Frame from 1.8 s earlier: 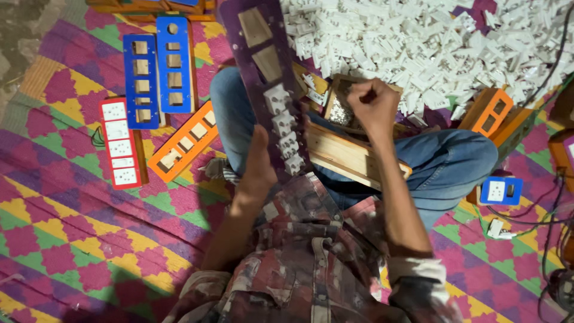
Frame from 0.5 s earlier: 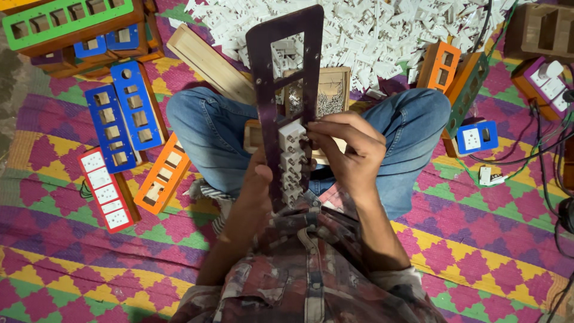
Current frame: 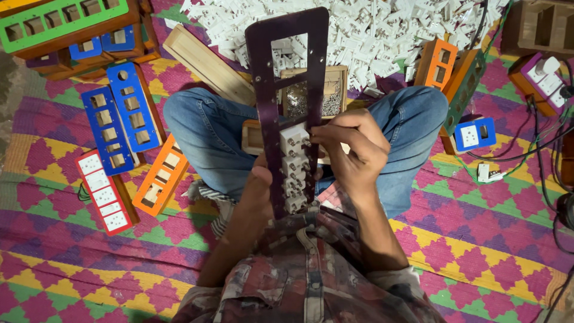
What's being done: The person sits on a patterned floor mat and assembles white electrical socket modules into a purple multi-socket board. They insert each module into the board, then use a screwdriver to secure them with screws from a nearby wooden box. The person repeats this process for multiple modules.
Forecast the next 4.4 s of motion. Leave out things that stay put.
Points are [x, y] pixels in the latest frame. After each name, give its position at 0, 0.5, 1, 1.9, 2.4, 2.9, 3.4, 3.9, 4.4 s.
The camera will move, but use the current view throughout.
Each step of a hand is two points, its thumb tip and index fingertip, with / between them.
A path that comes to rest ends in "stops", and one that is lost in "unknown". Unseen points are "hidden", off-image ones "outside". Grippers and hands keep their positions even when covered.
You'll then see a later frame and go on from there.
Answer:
purple multi-socket board: [291, 120] [299, 125] [300, 125] [294, 124] [302, 124] [300, 127] [307, 129] [308, 129] [314, 138]
left hand: [253, 171]/[303, 142] [257, 171]/[311, 149] [279, 153]/[316, 152] [265, 149]/[319, 150] [294, 160]/[322, 154] [284, 156]/[321, 153] [296, 160]/[325, 150] [284, 162]/[323, 149] [275, 179]/[326, 155]
right hand: [316, 130]/[320, 127] [334, 135]/[335, 130] [327, 145]/[326, 127] [317, 169]/[328, 147] [323, 180]/[335, 139] [350, 171]/[346, 153] [343, 178]/[334, 152] [346, 178]/[333, 145] [337, 155]/[334, 147]

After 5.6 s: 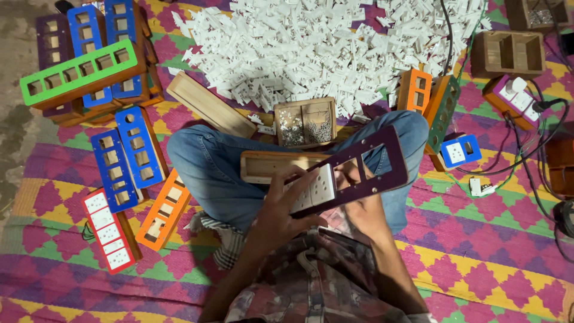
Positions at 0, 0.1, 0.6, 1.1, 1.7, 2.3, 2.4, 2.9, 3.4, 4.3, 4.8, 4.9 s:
purple multi-socket board: [339, 179] [342, 182] [319, 161] [296, 155] [290, 156] [245, 149] [247, 156] [260, 163] [268, 162] [280, 157] [287, 156] [288, 156]
left hand: [325, 227]/[313, 173] [327, 227]/[315, 175] [304, 207]/[305, 161] [271, 176]/[308, 171] [261, 175]/[308, 177] [235, 181]/[248, 160] [250, 179]/[246, 157] [271, 185]/[252, 158] [278, 185]/[267, 157] [292, 185]/[284, 152] [297, 183]/[291, 152] [299, 182]/[293, 151]
right hand: [341, 179]/[335, 171] [341, 184]/[338, 176] [344, 170]/[338, 163] [318, 179]/[311, 157] [316, 187]/[308, 159] [351, 133]/[347, 129] [341, 126]/[338, 122] [321, 131]/[323, 131] [319, 120]/[321, 126] [333, 132]/[329, 127] [344, 151]/[341, 154] [338, 162]/[334, 160]

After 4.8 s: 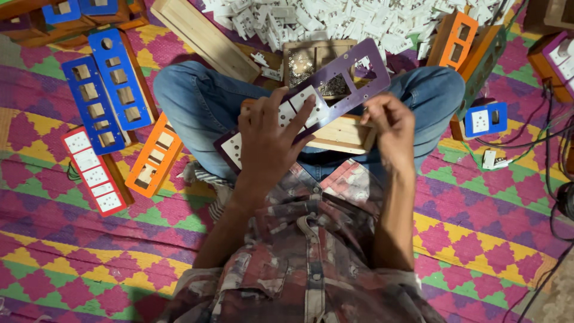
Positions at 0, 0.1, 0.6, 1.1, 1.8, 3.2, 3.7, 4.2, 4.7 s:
purple multi-socket board: [305, 104] [306, 104] [307, 108] [308, 109] [315, 104] [250, 93] [250, 97] [255, 94] [259, 95]
left hand: [312, 137]/[312, 99] [315, 136]/[314, 98] [311, 138]/[316, 101] [314, 137]/[319, 104] [322, 140]/[316, 99] [227, 131]/[248, 110] [214, 131]/[256, 109] [221, 128]/[257, 102] [224, 128]/[257, 98]
right hand: [369, 104]/[365, 106] [361, 116]/[357, 113] [332, 133]/[331, 123] [329, 128]/[328, 118] [337, 133]/[342, 114] [306, 68]/[299, 64] [303, 63]/[296, 58] [304, 63]/[298, 57] [311, 66]/[302, 60]

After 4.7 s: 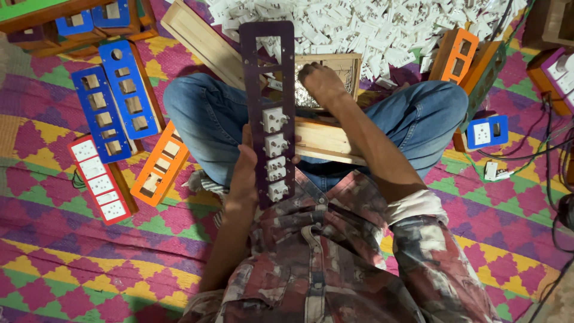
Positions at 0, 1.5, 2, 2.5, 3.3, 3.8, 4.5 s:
purple multi-socket board: [272, 113] [289, 123] [305, 125] [335, 140] [351, 148] [352, 148] [357, 145]
left hand: [238, 144]/[269, 116] [275, 140]/[293, 129] [290, 142]/[302, 132] [322, 162]/[323, 141] [336, 177]/[336, 160] stops
right hand: [319, 86]/[309, 80] [337, 121]/[336, 113] [359, 143]/[356, 140] [343, 162]/[344, 157] [351, 169]/[355, 164] stops

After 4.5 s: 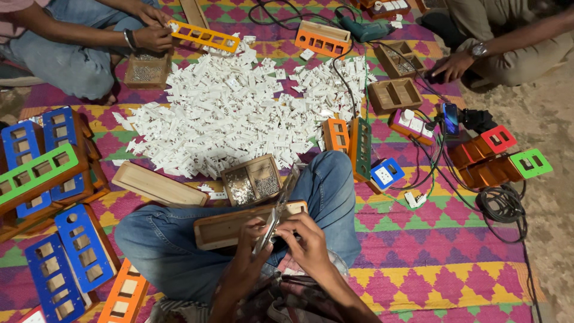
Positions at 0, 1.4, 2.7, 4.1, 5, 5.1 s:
purple multi-socket board: [277, 212] [277, 226] [268, 225] [273, 228] stops
right hand: [280, 231]/[281, 226] [275, 230]/[281, 226] [268, 229]/[272, 222] [276, 220]/[275, 210] [278, 225]/[279, 211] [280, 225]/[280, 211]

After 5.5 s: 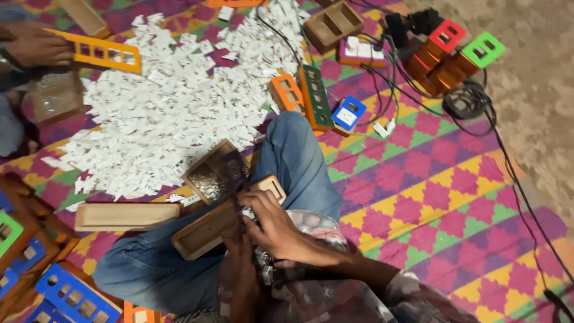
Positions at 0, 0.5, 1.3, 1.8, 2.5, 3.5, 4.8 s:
purple multi-socket board: [246, 214] [244, 216] [241, 217] [240, 217] [239, 218] [237, 206] [234, 190]
left hand: [243, 235]/[235, 219] [242, 240]/[227, 226] [241, 240]/[233, 225] [241, 241]/[235, 228] [239, 242]/[234, 226] [222, 224]/[242, 210] [249, 235]/[212, 215]
right hand: [247, 220]/[242, 201] [247, 225]/[246, 201] [247, 227]/[248, 217] [249, 227]/[244, 217] [248, 231]/[241, 221] [270, 198]/[262, 197] [259, 204]/[248, 184]

